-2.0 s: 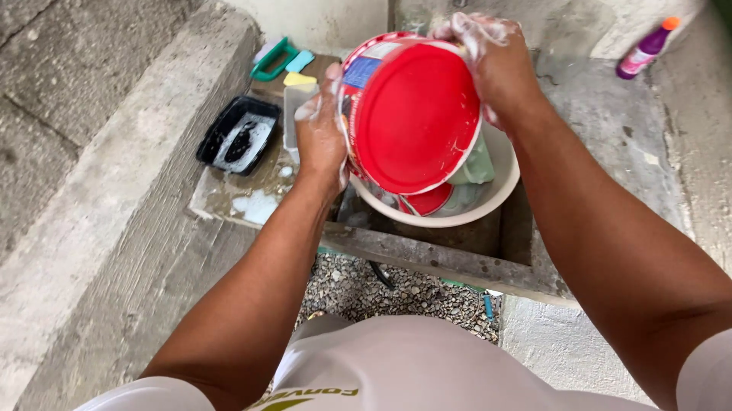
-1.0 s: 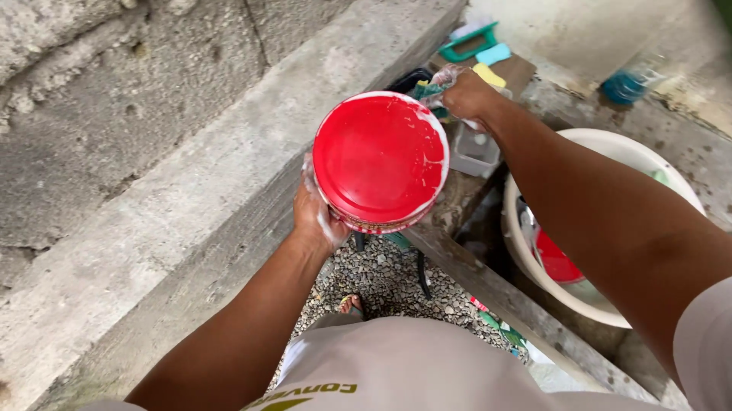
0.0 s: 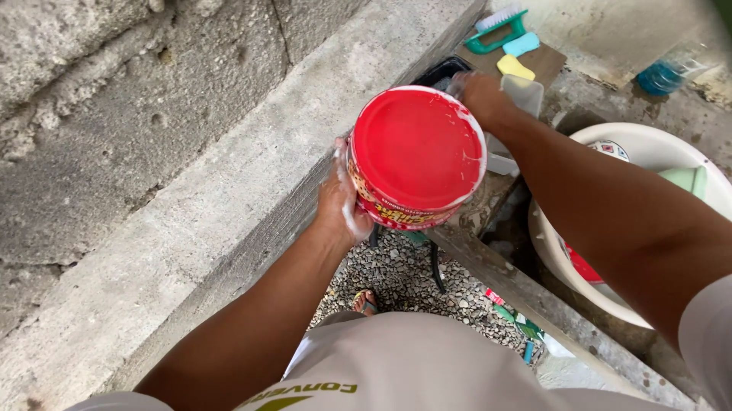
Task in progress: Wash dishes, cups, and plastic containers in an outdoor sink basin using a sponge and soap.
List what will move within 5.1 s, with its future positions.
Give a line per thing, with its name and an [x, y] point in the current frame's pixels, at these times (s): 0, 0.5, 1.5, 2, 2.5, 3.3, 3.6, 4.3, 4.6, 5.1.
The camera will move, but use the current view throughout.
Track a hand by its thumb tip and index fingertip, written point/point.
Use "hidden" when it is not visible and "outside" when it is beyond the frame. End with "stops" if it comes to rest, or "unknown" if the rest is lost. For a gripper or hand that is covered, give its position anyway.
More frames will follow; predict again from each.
red plastic cookie tub: [416, 158] [516, 99] [647, 152] [648, 151] [651, 152] [636, 147] [651, 167] [665, 169] [650, 130] [645, 145]
yellow and green sponge: [455, 87] [526, 63] [725, 114] [696, 154] [667, 214] [667, 153] [689, 153] [724, 130] [655, 115] [673, 96]
left hand: [334, 142]/[366, 157] [459, 51]/[479, 73] [601, 76]/[620, 101] [612, 75]/[616, 89] [626, 78]/[635, 100] [617, 76]/[621, 106] [632, 93]/[638, 122] [657, 102]/[648, 120] [609, 62]/[621, 85] [629, 78]/[631, 115]
right hand: [457, 91]/[466, 81] [525, 90]/[543, 69] [699, 132]/[701, 112] [685, 174]/[689, 158] [689, 219]/[661, 204] [690, 166]/[707, 142] [696, 172]/[712, 157] [709, 127]/[686, 130] [663, 127]/[688, 79] [680, 126]/[694, 112]

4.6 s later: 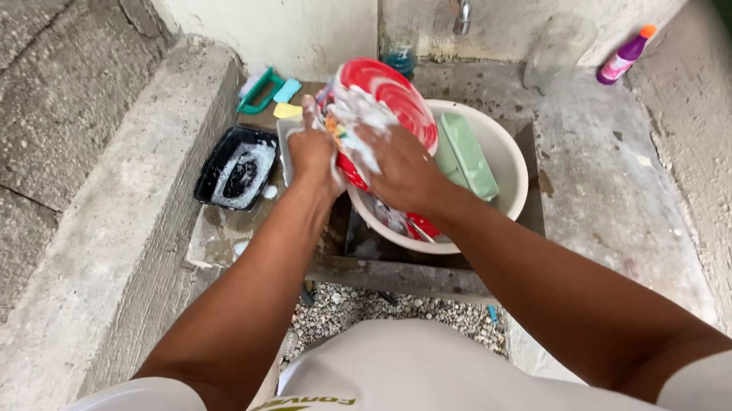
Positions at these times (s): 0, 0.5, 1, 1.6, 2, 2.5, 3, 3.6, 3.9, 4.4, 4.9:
red plastic cookie tub: [380, 123] [385, 134] [412, 121] [420, 116] [387, 121] [387, 127] [397, 146] [404, 144] [390, 137] [397, 123] [383, 132]
yellow and green sponge: [343, 126] [369, 98] [492, 78] [497, 102] [431, 70] [386, 144] [398, 142] [403, 133] [365, 162] [357, 116] [392, 146]
left hand: [315, 97]/[340, 105] [337, 100]/[364, 120] [418, 115]/[409, 110] [404, 131]/[357, 93] [347, 125]/[354, 124] [346, 150]/[346, 125] [347, 147]/[335, 131] [351, 147]/[332, 128] [339, 129]/[321, 121] [348, 133]/[348, 115] [341, 121]/[323, 98]
right hand: [355, 130]/[341, 95] [385, 115]/[393, 99] [486, 44]/[468, 57] [481, 110]/[489, 109] [410, 85]/[423, 68] [387, 161]/[401, 118] [385, 157]/[374, 148] [393, 144]/[418, 142] [367, 171]/[366, 167] [372, 139]/[362, 97] [394, 156]/[406, 149]

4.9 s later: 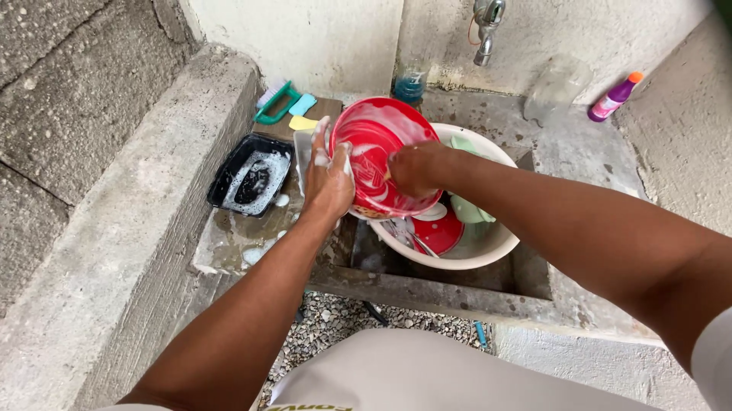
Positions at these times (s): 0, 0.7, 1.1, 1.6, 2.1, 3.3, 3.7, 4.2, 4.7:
red plastic cookie tub: [384, 158] [395, 163] [396, 157] [410, 172] [410, 183] [394, 144] [382, 148] [381, 167] [382, 161]
yellow and green sponge: [391, 171] [397, 132] [373, 185] [399, 159] [402, 160] [404, 194] [408, 193] [409, 198] [407, 200]
left hand: [345, 145]/[329, 122] [352, 158]/[342, 144] [349, 153]/[336, 137] [361, 159]/[344, 142] [374, 162]/[358, 148] [360, 121]/[345, 112] [348, 125]/[337, 113] [343, 137]/[308, 118] [340, 157]/[317, 134]
right hand: [392, 181]/[404, 175] [386, 157]/[408, 147] [383, 185]/[388, 173] [374, 191]/[379, 176] [408, 182]/[407, 173] [391, 210]/[399, 195] [394, 212]/[388, 194] [410, 226]/[396, 213] [396, 223]/[392, 216]

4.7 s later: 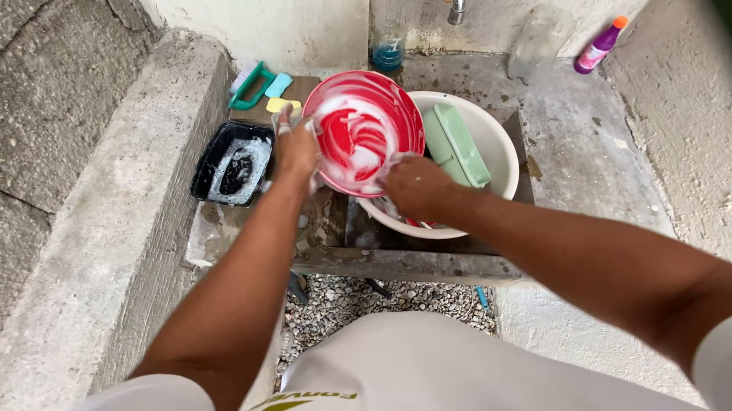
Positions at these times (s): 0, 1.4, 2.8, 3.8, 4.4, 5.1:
red plastic cookie tub: [361, 132] [364, 142] [352, 114] [389, 115] [387, 132] [381, 138]
yellow and green sponge: [391, 171] [378, 183] [388, 153] [409, 105] [379, 157] [373, 171]
left hand: [317, 133]/[290, 111] [324, 130]/[309, 119] [303, 104]/[296, 98] [340, 109]/[333, 109] [336, 117]/[341, 126] [325, 116]/[326, 121]
right hand: [382, 197]/[378, 190] [385, 203]/[371, 195] [388, 179]/[365, 169] [416, 140]/[414, 131] [373, 160]/[360, 146] [373, 174]/[376, 161]

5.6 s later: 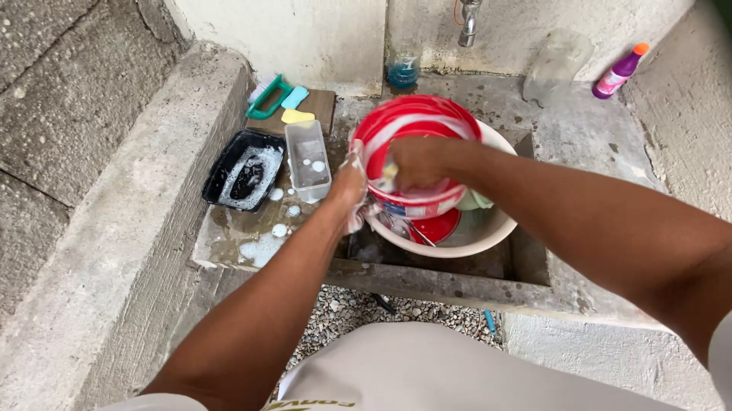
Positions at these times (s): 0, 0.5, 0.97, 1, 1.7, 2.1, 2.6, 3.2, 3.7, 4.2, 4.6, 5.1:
red plastic cookie tub: [415, 155] [417, 161] [392, 167] [391, 169] [390, 146] [416, 147] [423, 142] [471, 132] [454, 125] [456, 88] [459, 102] [477, 103]
yellow and green sponge: [390, 172] [380, 161] [408, 193] [415, 187] [406, 162] [401, 159] [414, 162] [474, 155] [447, 154] [460, 116] [461, 88] [498, 75]
left hand: [352, 139]/[370, 157] [359, 138]/[361, 144] [337, 135]/[340, 133] [338, 138]/[344, 139] [321, 141]/[323, 148] [311, 186]/[311, 191] [369, 185]/[371, 185] [435, 179]/[416, 165] [436, 212]/[424, 189] [417, 221]/[407, 203] [411, 201]/[402, 189] [418, 187]/[414, 180]
right hand: [394, 181]/[399, 177] [385, 183]/[391, 175] [401, 206]/[405, 193] [403, 205]/[411, 194] [391, 171]/[397, 154] [397, 168]/[403, 154] [420, 178]/[424, 160] [465, 163]/[469, 147] [457, 168]/[453, 155] [451, 135]/[455, 136] [458, 96]/[456, 95] [525, 72]/[529, 61]

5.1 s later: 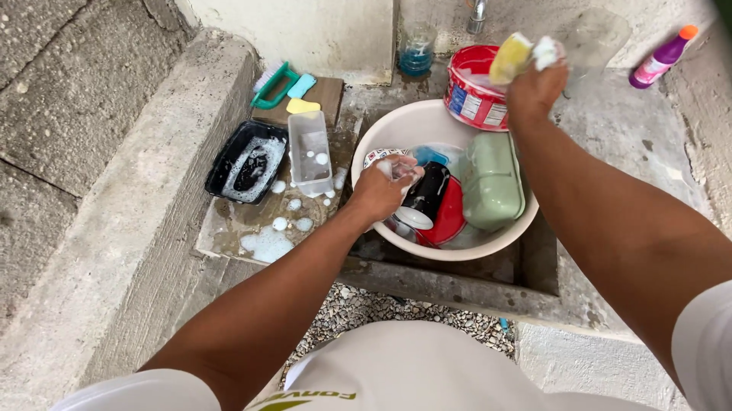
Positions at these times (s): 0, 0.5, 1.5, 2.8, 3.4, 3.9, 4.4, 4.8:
yellow and green sponge: [512, 58] [405, 136] [284, 178] [256, 159] [264, 164] [261, 156] [257, 146] [264, 107]
clear rectangular plastic container: [310, 151] [310, 151] [238, 167] [196, 183] [193, 177] [194, 175] [180, 163] [246, 139]
left hand: [417, 174]/[413, 167] [298, 176]/[277, 176] [229, 170]/[251, 168] [167, 190]/[198, 179] [163, 184]/[200, 175] [161, 181]/[198, 175] [149, 167]/[192, 159] [206, 140]/[255, 144]
right hand: [541, 55]/[547, 43] [417, 129]/[419, 122] [284, 169]/[291, 152] [267, 167]/[271, 153] [274, 174]/[274, 162] [242, 203]/[235, 187] [261, 128]/[261, 131] [266, 108]/[286, 79]

